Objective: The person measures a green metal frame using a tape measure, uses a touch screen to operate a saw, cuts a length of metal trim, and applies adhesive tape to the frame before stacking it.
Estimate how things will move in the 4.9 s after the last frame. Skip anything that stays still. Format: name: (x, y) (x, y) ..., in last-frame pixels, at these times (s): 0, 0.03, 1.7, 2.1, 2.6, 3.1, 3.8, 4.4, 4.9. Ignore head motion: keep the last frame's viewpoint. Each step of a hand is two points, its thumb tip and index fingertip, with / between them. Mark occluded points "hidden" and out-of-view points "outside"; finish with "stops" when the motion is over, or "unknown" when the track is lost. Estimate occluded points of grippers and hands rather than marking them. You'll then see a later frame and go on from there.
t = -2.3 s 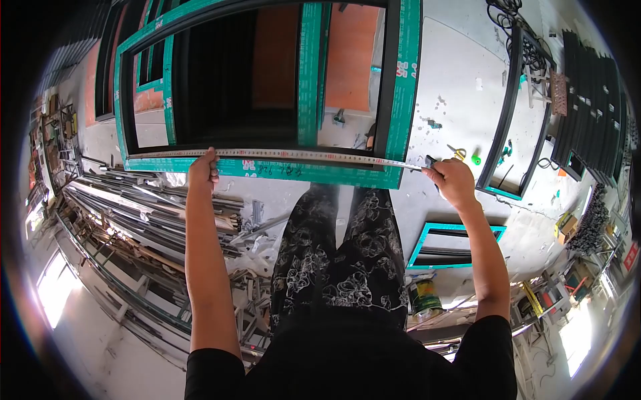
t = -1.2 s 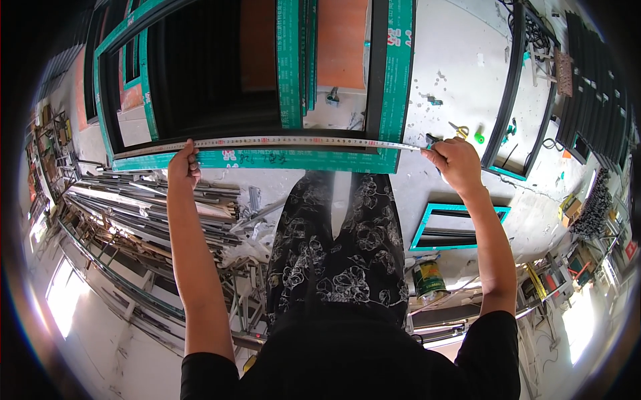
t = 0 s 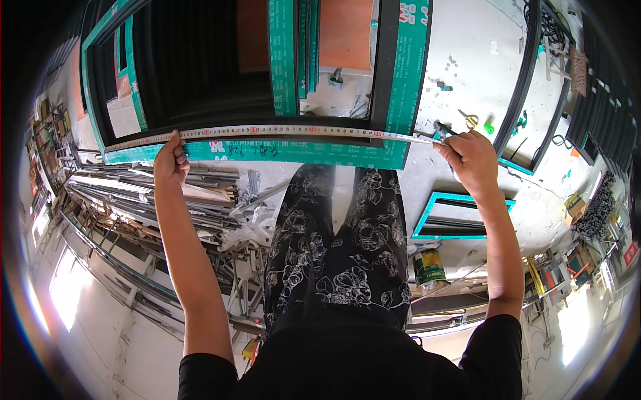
tape measure: (456, 151) (455, 151) (459, 154) (459, 152) (459, 154) (463, 153) (494, 143) outside outside
black marker pen: (447, 129) (446, 129) (451, 128) (452, 128) (455, 129) (458, 127) (477, 115) (480, 23) outside
right hand: (436, 148)/(452, 152) (436, 148)/(452, 152) (441, 149)/(456, 152) (440, 150)/(456, 153) (440, 150)/(456, 152) (444, 149)/(460, 152) (469, 127)/(487, 141) outside outside

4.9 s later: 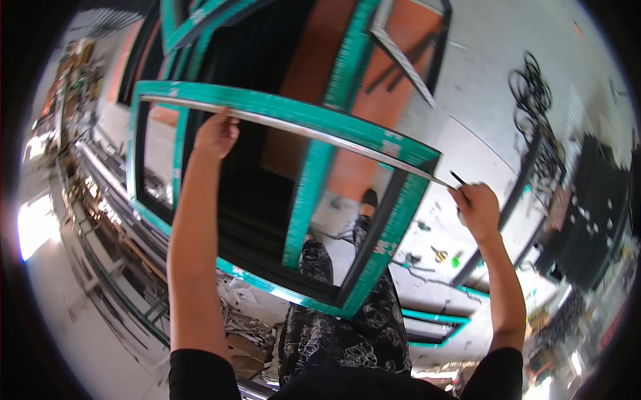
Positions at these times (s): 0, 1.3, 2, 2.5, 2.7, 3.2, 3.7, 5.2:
tape measure: (466, 208) (470, 227) (362, 352) (425, 345) (490, 331) (543, 295) (593, 168) outside
black marker pen: (458, 179) (463, 196) hidden hidden hidden hidden hidden hidden
green and black metal frame: (215, 15) (215, 15) (215, 15) (215, 15) (215, 15) (215, 15) (215, 15) outside
left hand: (225, 105)/(227, 109) (222, 137)/(224, 139) (298, 324)/(301, 322) (356, 325)/(359, 323) (461, 297)/(460, 295) (514, 202)/(513, 206) (475, 26)/(479, 35) outside
right hand: (453, 191)/(464, 204) (451, 213)/(466, 223) (340, 347)/(349, 338) (407, 341)/(409, 329) (483, 318)/(478, 312) (537, 273)/(530, 271) (584, 139)/(579, 149) outside

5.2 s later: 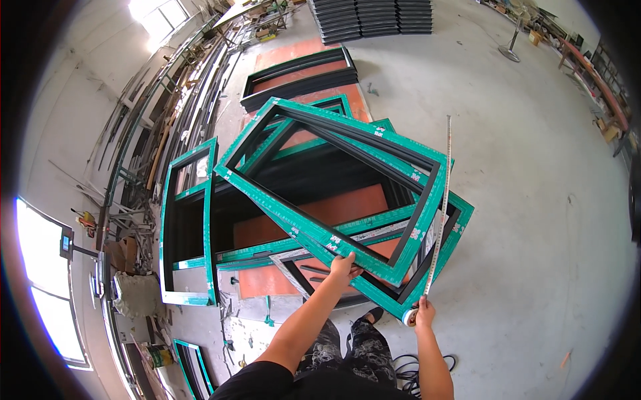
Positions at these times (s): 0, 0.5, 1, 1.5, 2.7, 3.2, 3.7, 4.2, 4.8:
tape measure: (411, 317) (411, 318) (430, 361) (454, 369) (428, 331) (434, 336) (428, 325) stops
black marker pen: hidden hidden (420, 343) hidden hidden hidden (426, 311) stops
green and black metal frame: (335, 183) (340, 172) (347, 175) stops
left hand: (353, 252)/(353, 255) (383, 230)/(384, 232) (370, 284)/(371, 284) (367, 287)/(371, 290) (289, 223)/(289, 226) (288, 218)/(287, 221) (285, 216)/(283, 220) (285, 215)/(284, 218) (290, 218)/(288, 221)
right hand: (423, 295)/(415, 304) (424, 298)/(417, 304) (435, 343)/(429, 350) (446, 354)/(445, 359) (422, 318)/(424, 321) stops

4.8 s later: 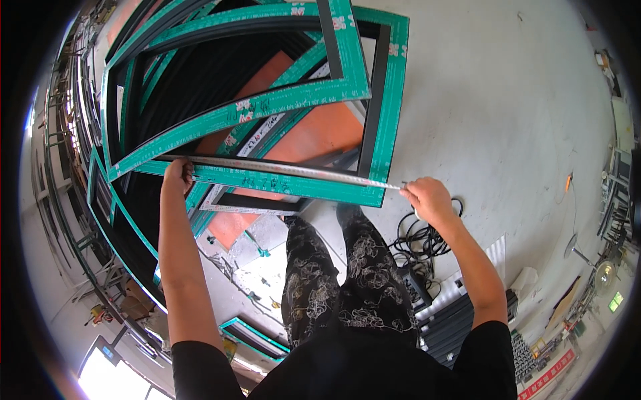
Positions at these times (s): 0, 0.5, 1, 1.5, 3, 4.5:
tape measure: (420, 201) (405, 275) (300, 355) (246, 359) (146, 333) (150, 338)
left hand: (191, 155)/(189, 162) (376, 225)/(382, 232) (265, 305)/(272, 302) (273, 355)/(274, 352) (156, 326)/(157, 323) (137, 329)/(139, 328)
right hand: (403, 193)/(413, 195) (389, 235)/(396, 238) (307, 291)/(316, 295) (239, 319)/(256, 325) (128, 300)/(130, 302) (107, 340)/(106, 341)

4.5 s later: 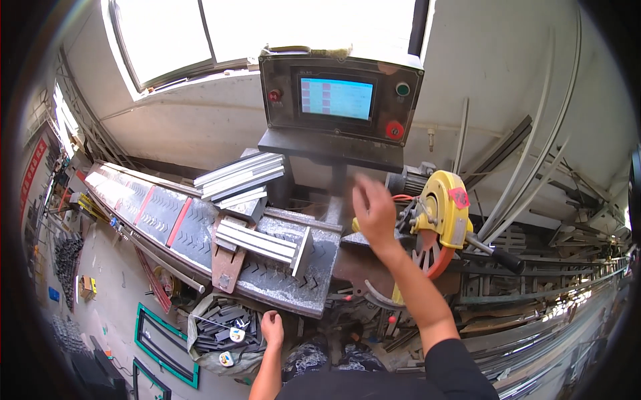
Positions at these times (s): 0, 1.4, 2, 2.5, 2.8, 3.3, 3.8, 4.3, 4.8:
left hand: (276, 315)/(274, 313) (305, 253)/(299, 253) (306, 251)/(300, 253) (304, 250)/(298, 253) (306, 249)/(301, 254) (302, 251)/(297, 255) (286, 248)/(280, 246) (323, 311)/(320, 303) (328, 299)/(325, 291)
right hand: (357, 194)/(361, 180) (332, 125)/(327, 101) (333, 132)/(328, 116) (352, 140)/(343, 122) (356, 138)/(347, 117) (347, 148)/(345, 141) (415, 337)/(415, 336) (465, 275)/(466, 274) (433, 268)/(437, 265)

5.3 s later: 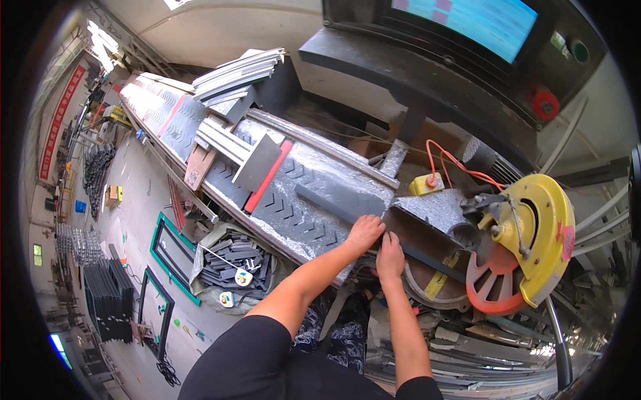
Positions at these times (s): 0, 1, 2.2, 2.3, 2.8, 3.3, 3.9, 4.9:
black metal trim strip: (381, 233) (372, 207) (375, 201) (373, 202) (368, 199) (364, 199) (363, 194) (353, 191)
yellow chop saw head with handle: (532, 235) (532, 235) (532, 235) (534, 237) (489, 267) (475, 267) (474, 247) (495, 253)
left hand: (377, 234)/(379, 228) (320, 183)/(322, 181) (386, 217)/(385, 208) (384, 218)/(383, 209) (383, 216)/(383, 210) (380, 213)/(379, 211) (374, 211)/(376, 203) (372, 207)/(375, 198)
right hand: (384, 246)/(387, 235) (429, 237)/(419, 243) (535, 362)/(562, 333) (542, 349)/(570, 320) (439, 368)/(438, 372) (425, 359)/(425, 363) (418, 350)/(419, 356) (455, 370)/(458, 375)

